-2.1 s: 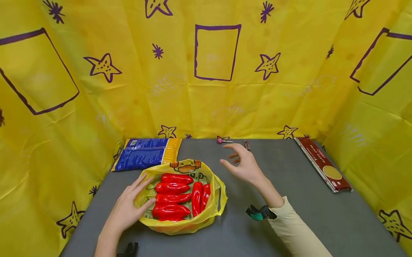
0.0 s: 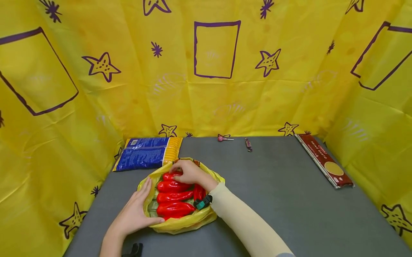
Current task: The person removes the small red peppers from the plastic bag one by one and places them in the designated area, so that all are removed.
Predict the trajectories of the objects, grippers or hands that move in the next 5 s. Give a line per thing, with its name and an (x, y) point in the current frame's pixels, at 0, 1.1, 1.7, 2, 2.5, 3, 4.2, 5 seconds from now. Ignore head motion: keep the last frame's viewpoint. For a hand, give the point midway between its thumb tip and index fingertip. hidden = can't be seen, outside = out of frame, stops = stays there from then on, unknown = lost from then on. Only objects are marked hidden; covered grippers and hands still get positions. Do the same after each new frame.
small red pepper: (175, 177) (176, 177) (180, 175) (183, 172) (205, 159) (228, 162) stops
right hand: (168, 177) (166, 177) (168, 175) (170, 169) (196, 150) (224, 153) stops

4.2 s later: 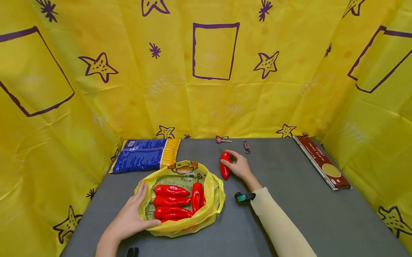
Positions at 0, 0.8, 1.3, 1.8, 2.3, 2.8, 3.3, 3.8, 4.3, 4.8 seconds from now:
right hand: (221, 156) (221, 155) (223, 152) (206, 154) (180, 157) (164, 164) (159, 171) (160, 184) (160, 192) (158, 192)

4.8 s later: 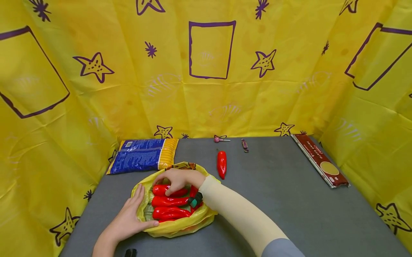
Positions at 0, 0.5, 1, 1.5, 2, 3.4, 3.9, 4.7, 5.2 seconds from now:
small red pepper: (169, 191) (170, 190) (173, 190) (177, 186) (190, 180) (245, 165) (243, 170) (242, 165) (241, 165)
right hand: (156, 193) (155, 191) (157, 190) (163, 185) (178, 176) (240, 156) (240, 161) (239, 157) (239, 156)

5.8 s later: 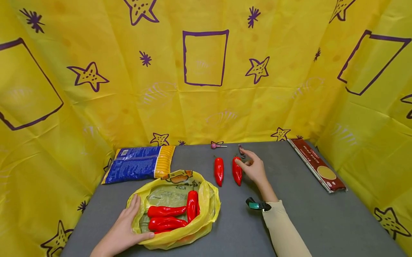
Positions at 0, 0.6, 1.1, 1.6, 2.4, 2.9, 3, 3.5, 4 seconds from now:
right hand: (236, 156) (223, 154) (195, 165) (167, 175) (151, 201) (151, 210) (150, 212) (149, 214) (148, 216)

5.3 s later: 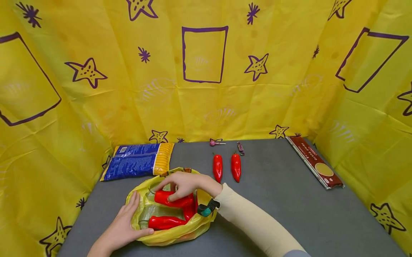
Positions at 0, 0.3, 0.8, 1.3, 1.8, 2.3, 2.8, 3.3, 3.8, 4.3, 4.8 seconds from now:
small red pepper: (173, 199) (180, 192) (199, 188) (216, 188) (233, 172) (257, 167) stops
right hand: (158, 197) (167, 188) (188, 180) (207, 180) (228, 164) (257, 158) (256, 160) (256, 159) (258, 158) (254, 148) (232, 152)

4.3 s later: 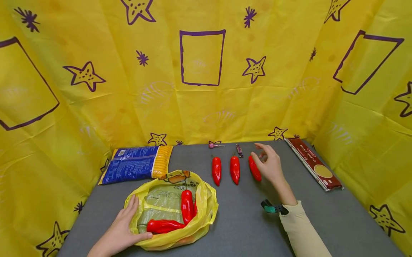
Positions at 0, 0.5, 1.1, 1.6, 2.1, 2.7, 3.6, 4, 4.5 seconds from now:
small red pepper: (165, 226) (165, 226) (165, 226) (165, 226) (165, 226) (165, 226) (165, 223) (165, 221) (168, 215)
right hand: (252, 150) (231, 155) (185, 170) (154, 184) (144, 207) (148, 223) (148, 226) (148, 224) (151, 218)

